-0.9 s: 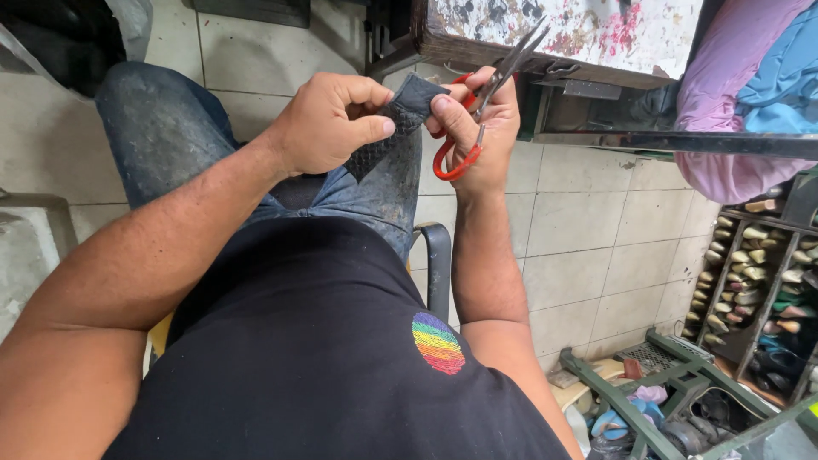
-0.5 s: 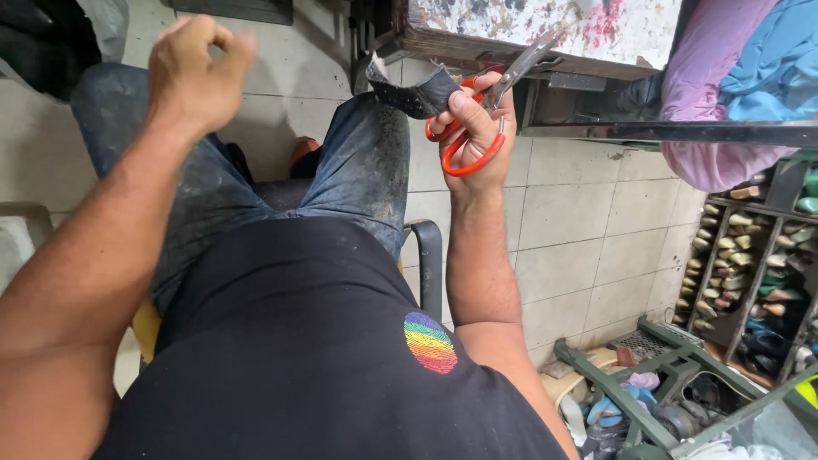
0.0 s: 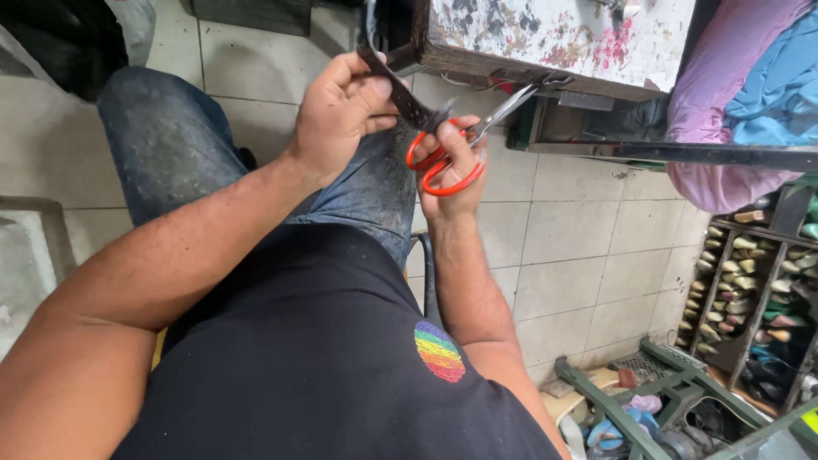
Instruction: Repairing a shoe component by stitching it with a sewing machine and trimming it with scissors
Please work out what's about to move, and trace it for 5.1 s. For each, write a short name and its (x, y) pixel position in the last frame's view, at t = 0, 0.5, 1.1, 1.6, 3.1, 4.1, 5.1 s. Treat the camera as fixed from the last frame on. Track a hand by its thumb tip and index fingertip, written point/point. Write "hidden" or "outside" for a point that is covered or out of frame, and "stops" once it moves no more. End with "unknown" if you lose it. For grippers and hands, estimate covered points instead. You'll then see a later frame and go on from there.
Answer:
black textured shoe strap: (396, 89) (398, 81) (397, 103) (394, 102) (315, 142) (184, 130) (193, 154)
red-handled scissors: (468, 138) (456, 159) (426, 178) (426, 171) outside stops
black strap with gray lining: hidden hidden hidden hidden (490, 56) (179, 164) (178, 164)
left hand: (386, 87)/(388, 73) (394, 89)/(390, 78) (408, 116)/(392, 99) (403, 116)/(385, 98) (328, 161)/(322, 128) (210, 152)/(216, 164) (199, 180)/(188, 178)
right hand: (444, 127)/(463, 125) (425, 149)/(451, 133) (419, 181)/(394, 173) (417, 169)/(412, 172) (505, 109)/(514, 83) (570, 102)/(583, 101) outside

